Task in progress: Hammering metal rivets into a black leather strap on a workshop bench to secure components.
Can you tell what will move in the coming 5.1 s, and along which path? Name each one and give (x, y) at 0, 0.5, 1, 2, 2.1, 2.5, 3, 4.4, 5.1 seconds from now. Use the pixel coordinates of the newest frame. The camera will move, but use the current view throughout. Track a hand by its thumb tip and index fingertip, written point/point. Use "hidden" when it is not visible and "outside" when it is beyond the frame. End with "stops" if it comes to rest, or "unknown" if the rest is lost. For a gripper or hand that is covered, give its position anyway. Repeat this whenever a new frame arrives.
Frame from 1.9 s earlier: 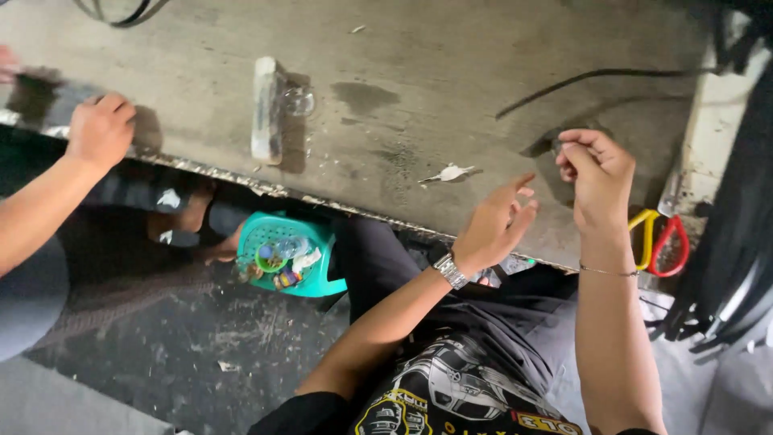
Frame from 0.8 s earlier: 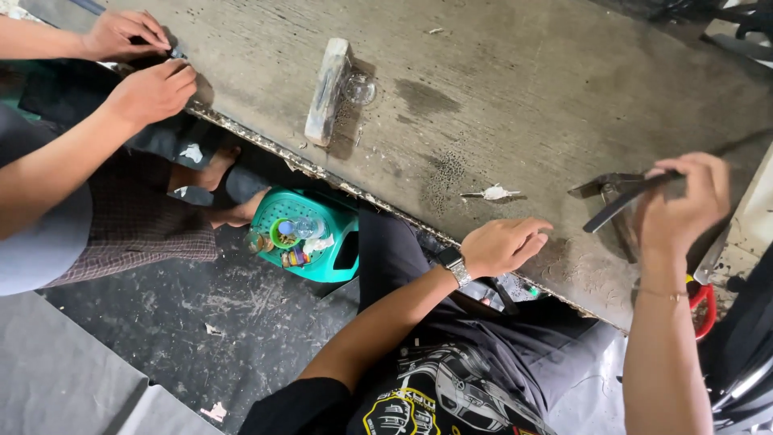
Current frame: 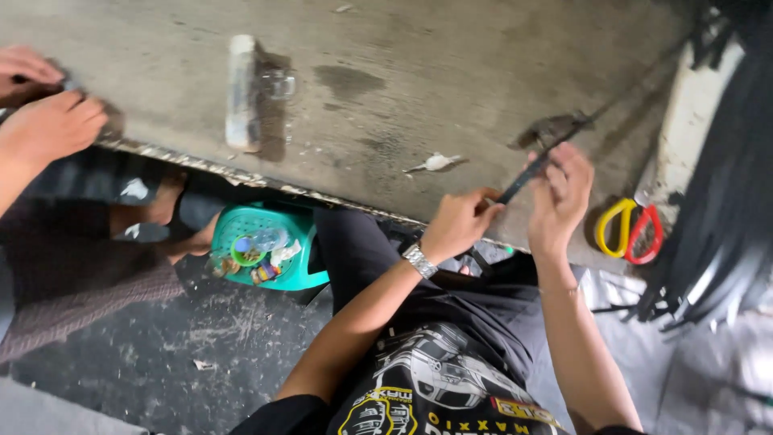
long black leather strap: (562, 140) (514, 103) (492, 111) (488, 115) (488, 115) (491, 119) (493, 125) (521, 114) (508, 121)
left hand: (502, 205)/(502, 197) (484, 204)/(478, 197) (470, 202)/(463, 190) (462, 234)/(439, 225) (458, 231)/(439, 224) (463, 231)/(467, 233) (448, 239)/(452, 240) (455, 241)/(449, 241) (458, 206)/(459, 209)
right hand: (543, 178)/(558, 154) (505, 119)/(498, 107) (484, 153)/(483, 133) (469, 192)/(474, 165) (469, 193)/(475, 164) (475, 192)/(483, 161) (468, 195)/(474, 162) (465, 190)/(484, 156) (462, 200)/(467, 159)

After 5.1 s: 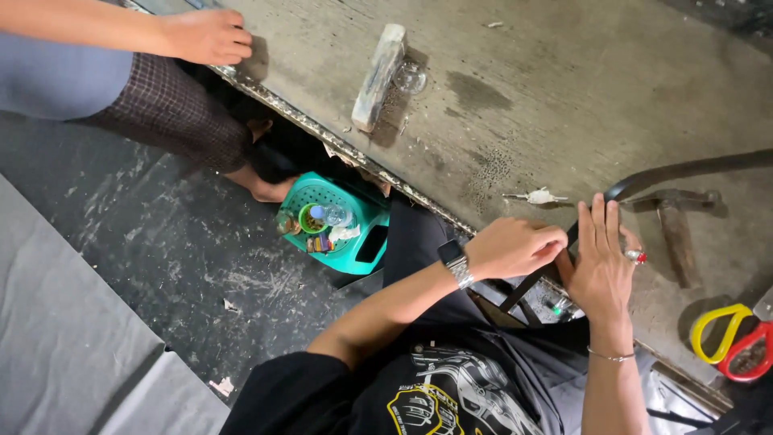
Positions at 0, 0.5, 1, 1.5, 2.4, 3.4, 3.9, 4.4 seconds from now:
long black leather strap: (640, 180) (655, 174) (718, 183) (743, 186) outside outside stops
left hand: (557, 247)/(555, 250) (566, 238)/(583, 230) (577, 243)/(586, 234) (574, 236)/(581, 228) (603, 252)/(604, 243) outside outside outside
right hand: (561, 243)/(583, 204) (563, 245)/(589, 203) (593, 241)/(611, 215) (608, 244)/(617, 226) (651, 295)/(653, 281) outside outside outside

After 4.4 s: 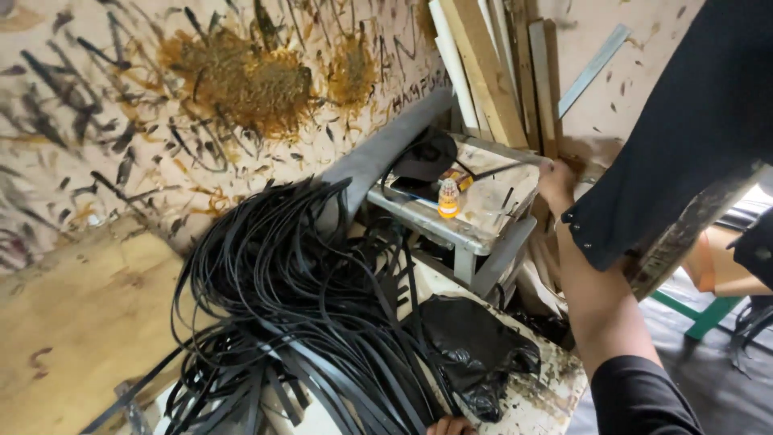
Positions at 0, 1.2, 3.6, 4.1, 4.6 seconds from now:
long black leather strap: (501, 169) (477, 121) hidden hidden outside
right hand: (546, 159)/(543, 170) (547, 46)/(544, 27) unknown

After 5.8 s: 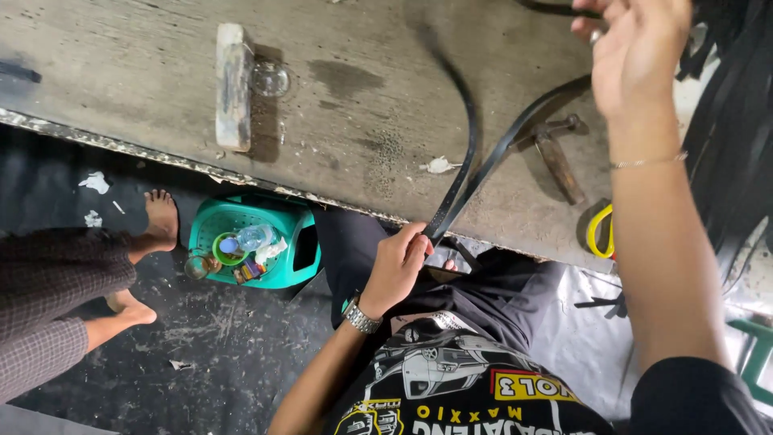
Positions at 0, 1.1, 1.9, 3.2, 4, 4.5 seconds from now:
long black leather strap: (469, 106) (451, 71) (452, 87) (465, 91) (460, 95) (466, 100)
thin wooden stick brush: hidden hidden (288, 42) (504, 165) (554, 154) (572, 157)
left hand: (425, 238)/(430, 233) (436, 233)/(430, 235) (435, 237)/(431, 235) (435, 229)/(420, 241) (439, 245)/(436, 236) (402, 336)/(419, 354)
right hand: outside (490, 171)/(505, 180) (338, 53)/(340, 42) (526, 211)/(528, 213) (554, 199)/(555, 201) (531, 196)/(535, 185)

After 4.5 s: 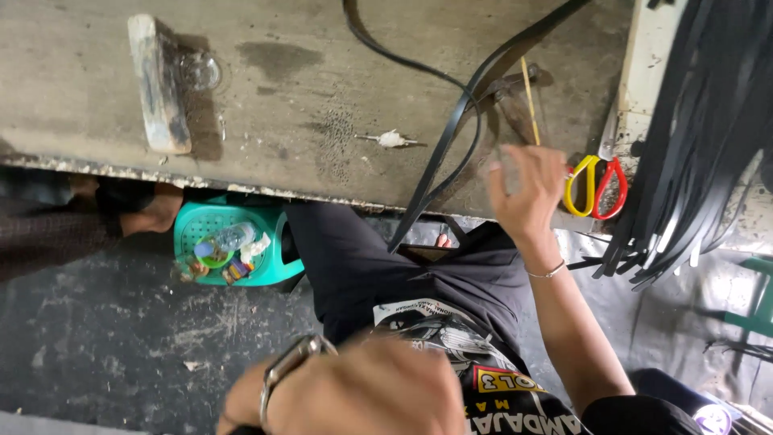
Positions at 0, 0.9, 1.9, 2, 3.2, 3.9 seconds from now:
long black leather strap: (476, 80) (468, 98) (497, 114) (496, 108) (493, 82) (467, 85)
long black leather strap: (417, 65) (401, 81) (427, 74) (427, 72) (398, 69) (378, 65)
thin wooden stick brush: (531, 106) (531, 106) (531, 106) (531, 106) (522, 129) (253, 69)
left hand: (353, 332)/(376, 347) (389, 212)/(391, 212) (351, 167)/(341, 174) (349, 163)/(343, 169) (339, 159)/(339, 166) (332, 160)/(330, 168)
right hand: (500, 162)/(502, 150) (444, 171)/(433, 171) (421, 169)/(419, 154) (418, 167)/(418, 152) (540, 153)/(538, 154) (254, 106)/(266, 110)

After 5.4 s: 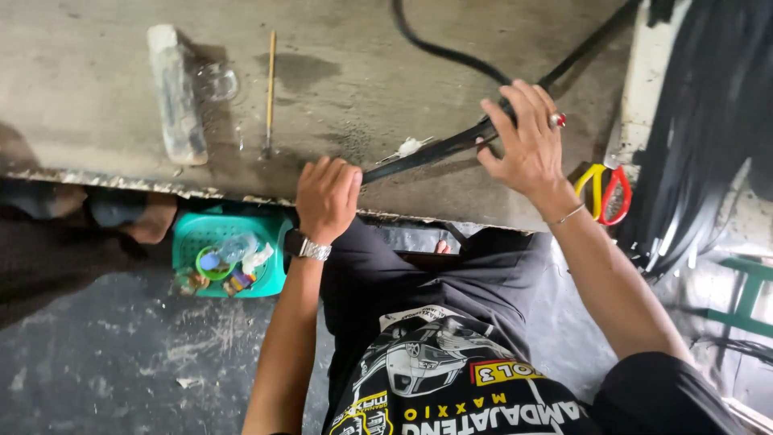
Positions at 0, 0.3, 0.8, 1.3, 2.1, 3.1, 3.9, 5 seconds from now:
long black leather strap: (531, 94) (526, 101) (519, 106) (511, 105) (551, 131) (541, 130) (542, 128) (617, 148)
long black leather strap: (457, 56) (452, 70) (458, 73) (456, 75) (493, 92) (485, 89) (483, 83) (562, 79)
wooden-handled hammer: (513, 118) (527, 123) (627, 140) (695, 169) stops
left hand: (360, 172)/(356, 179) (361, 171)/(357, 178) (363, 172)/(359, 179) (365, 175)/(358, 187) (377, 174)/(367, 180) (406, 190)/(411, 179) (435, 177)/(439, 175) (405, 182)/(417, 188)
right hand: (483, 135)/(489, 100) (517, 131)/(541, 126) (617, 145)/(638, 146) (610, 149)/(633, 123) (491, 168)/(489, 168) (482, 171)/(474, 158) (484, 169)/(478, 161) (571, 149)/(552, 134)

